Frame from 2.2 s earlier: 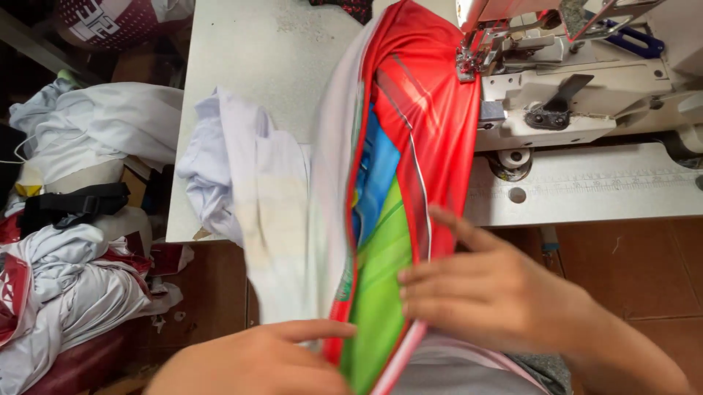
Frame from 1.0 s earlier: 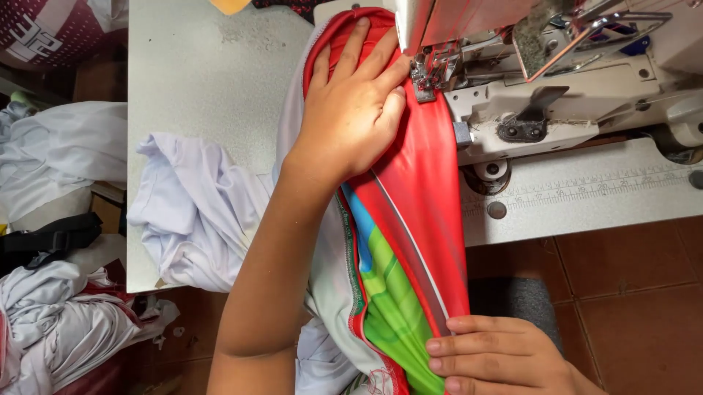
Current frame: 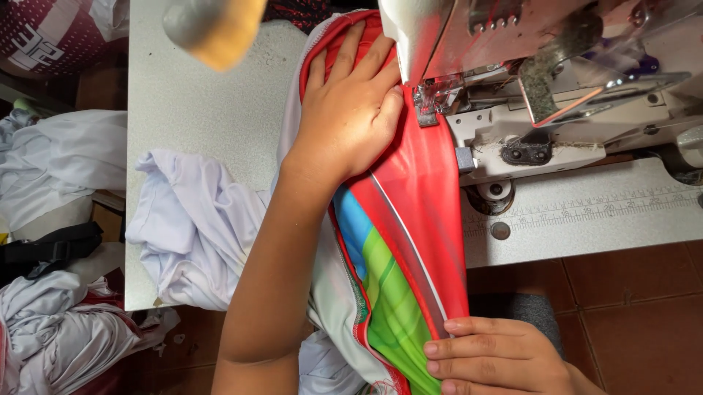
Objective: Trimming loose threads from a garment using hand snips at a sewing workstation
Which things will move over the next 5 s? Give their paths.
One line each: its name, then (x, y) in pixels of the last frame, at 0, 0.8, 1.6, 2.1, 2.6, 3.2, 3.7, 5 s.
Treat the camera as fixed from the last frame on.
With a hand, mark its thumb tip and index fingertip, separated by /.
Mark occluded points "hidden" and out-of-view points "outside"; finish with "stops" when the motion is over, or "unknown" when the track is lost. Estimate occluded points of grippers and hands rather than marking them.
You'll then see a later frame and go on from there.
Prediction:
white jersey with red trim and green print: (335, 217) (332, 196) (330, 179) (313, 186) (290, 221) (337, 269) (326, 237) (319, 200)
left hand: (396, 95)/(404, 64) (408, 60)/outside (390, 12)/outside outside (380, 320)/(366, 321) (348, 212)/(376, 197) (392, 123)/(411, 95) (400, 68)/(411, 37)
right hand: outside/(442, 387) (448, 338)/(439, 325) (444, 267)/(431, 256) (446, 241)/(431, 233) (450, 243)/(449, 246) outside (447, 373)/(437, 367) (439, 312)/(430, 311)

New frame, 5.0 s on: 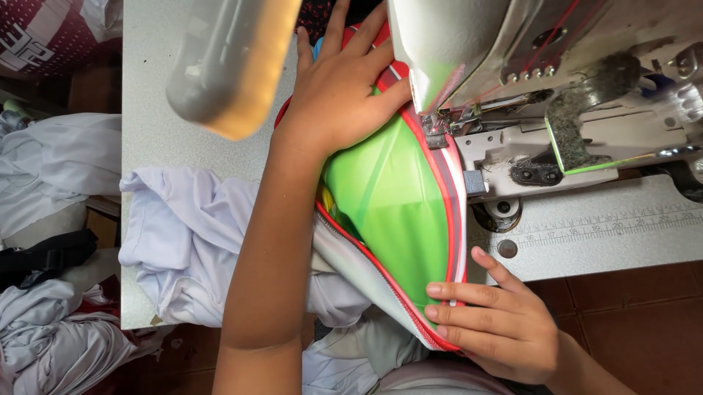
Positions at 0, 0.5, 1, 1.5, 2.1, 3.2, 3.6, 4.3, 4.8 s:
white jersey with red trim and green print: (324, 219) (324, 214) (316, 213) (332, 229) (331, 222) (329, 199) (327, 195) (332, 203) (287, 205)
left hand: (408, 82)/(419, 48) (405, 78)/(399, 2) (383, 13)/outside (408, 108)/(410, 70) (405, 70)/(402, 35) (396, 39)/(389, 40) (385, 33)/(372, 55) (382, 40)/(384, 44) (415, 87)/(390, 41)
right hand: (449, 337)/(440, 336) (455, 309)/(437, 301) (451, 299)/(443, 300) (454, 303)/(447, 306) (455, 273)/(448, 272) (451, 220)/(449, 217) (451, 209)/(449, 200) (659, 304)/(651, 275) unknown

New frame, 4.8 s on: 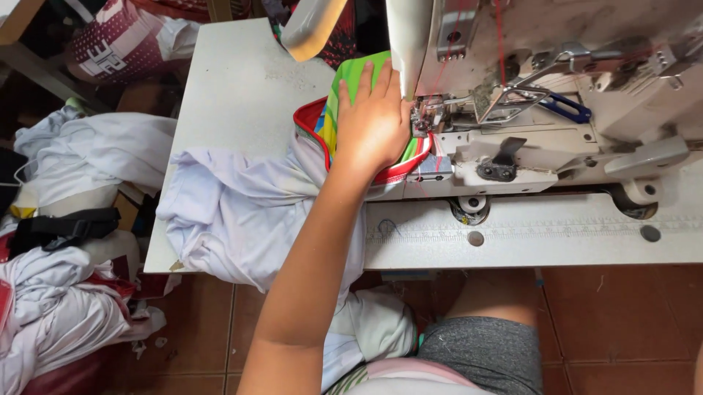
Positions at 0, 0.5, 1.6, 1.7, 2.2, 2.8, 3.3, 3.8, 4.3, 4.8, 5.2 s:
white jersey with red trim and green print: (302, 181) (298, 183) (283, 186) (281, 186) (278, 190) (270, 195) (274, 195) (300, 230) (298, 191) (296, 202) (296, 216)
blue-handled thread snips: (564, 106) (564, 106) (572, 113) (527, 154) (426, 177) (434, 242) (445, 226) (547, 244) (460, 264) (427, 302) (417, 304)
left hand: (410, 101)/(395, 70) (409, 104)/(403, 97) (384, 178)/(389, 177) (399, 169)/(393, 171) (397, 153)/(382, 160) (363, 233)/(366, 233) (389, 225)/(387, 230) (237, 197)/(228, 173) (253, 98)/(246, 81) (352, 288)/(364, 296) (382, 292)/(379, 276)

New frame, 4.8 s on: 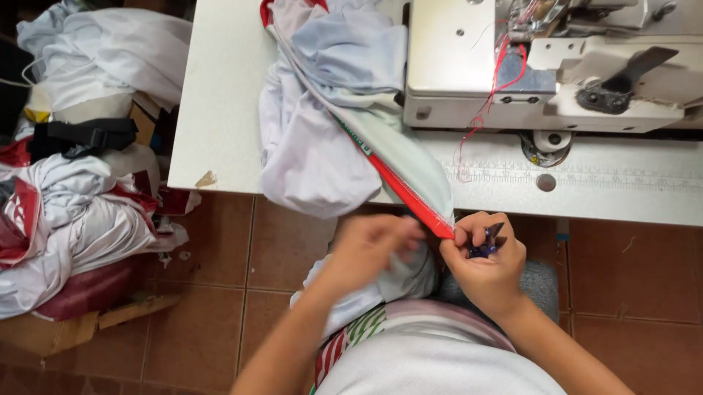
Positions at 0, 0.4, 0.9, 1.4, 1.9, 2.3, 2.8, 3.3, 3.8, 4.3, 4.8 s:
white jersey with red trim and green print: (341, 115) (343, 130) (346, 130) (343, 133) (339, 135) (339, 141) (350, 149) (353, 143) stops
blue-handled thread snips: (487, 242) (478, 242) (476, 241) (507, 251) (497, 236) (475, 246) (490, 263) (489, 264) (488, 258) stops
left hand: (397, 220)/(409, 230) (437, 227)/(433, 209) (451, 233)/(443, 210) (451, 253)/(453, 223) (422, 223)/(422, 216) (446, 256)/(442, 233) (470, 280)/(467, 262) (469, 274)/(467, 257) (475, 272)/(472, 258) (476, 268)/(475, 254) (467, 262)/(469, 250)
right hand: (454, 235)/(474, 249) (479, 251)/(467, 259) (474, 239)/(465, 254) (460, 246)/(490, 262) (476, 246)/(481, 250) (479, 261)/(462, 247) (490, 280)/(476, 266) (491, 280)/(471, 266) (495, 270)/(476, 265) (496, 272)/(475, 263) (494, 271)/(475, 259)

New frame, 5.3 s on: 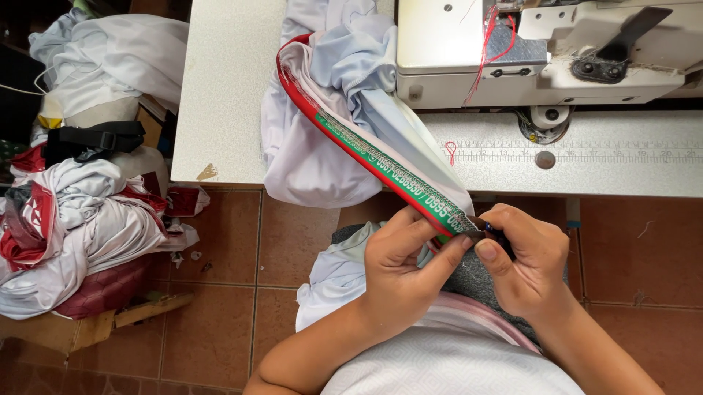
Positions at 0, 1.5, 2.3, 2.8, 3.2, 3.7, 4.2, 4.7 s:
white jersey with red trim and green print: (344, 117) (345, 114) (346, 113) (344, 115) (343, 117) (345, 136) (346, 145) (342, 138)
blue-handled thread snips: (485, 228) (493, 223) (498, 219) (497, 220) (491, 223) (511, 241) (488, 262) (484, 243)
left hand: (464, 238)/(468, 224) (475, 236)/(472, 223) (484, 242)/(477, 226) (455, 224)/(458, 208) (461, 233)/(460, 215) (453, 242)/(449, 230) (454, 261)/(444, 239) (466, 258)/(452, 227)
right hand: (486, 245)/(474, 235) (494, 235)/(473, 236) (511, 228)/(489, 237) (497, 235)/(485, 226) (487, 238)/(479, 229) (516, 255)/(501, 256) (482, 272)/(474, 265) (480, 247)/(470, 251)

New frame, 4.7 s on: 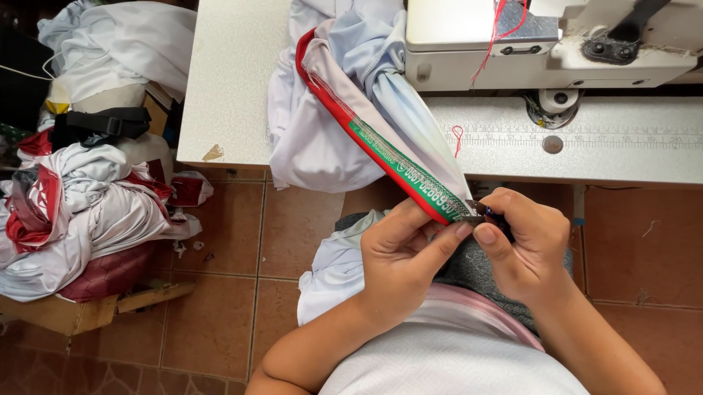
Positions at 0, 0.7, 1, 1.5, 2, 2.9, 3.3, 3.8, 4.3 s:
white jersey with red trim and green print: (349, 108) (349, 102) (350, 99) (350, 97) (351, 93) stops
blue-handled thread snips: (489, 215) (490, 209) (490, 206) (491, 201) (493, 195) (495, 191) (503, 212) (513, 214) (515, 216)
left hand: (470, 229)/(457, 198) (468, 221)/(466, 205) (470, 219)/(468, 203) (470, 209)/(468, 193) (477, 206)/(475, 188) (477, 206)/(480, 195) (465, 203)/(462, 192) (474, 212)/(472, 196) (477, 213)/(475, 195)
right hand: (485, 218)/(474, 225) (488, 222)/(479, 216) (488, 212)/(477, 214) (492, 206)/(477, 210) (495, 202)/(479, 205) (503, 196)/(482, 209) (500, 225)/(502, 193) (504, 225)/(515, 201) (506, 224)/(516, 202)

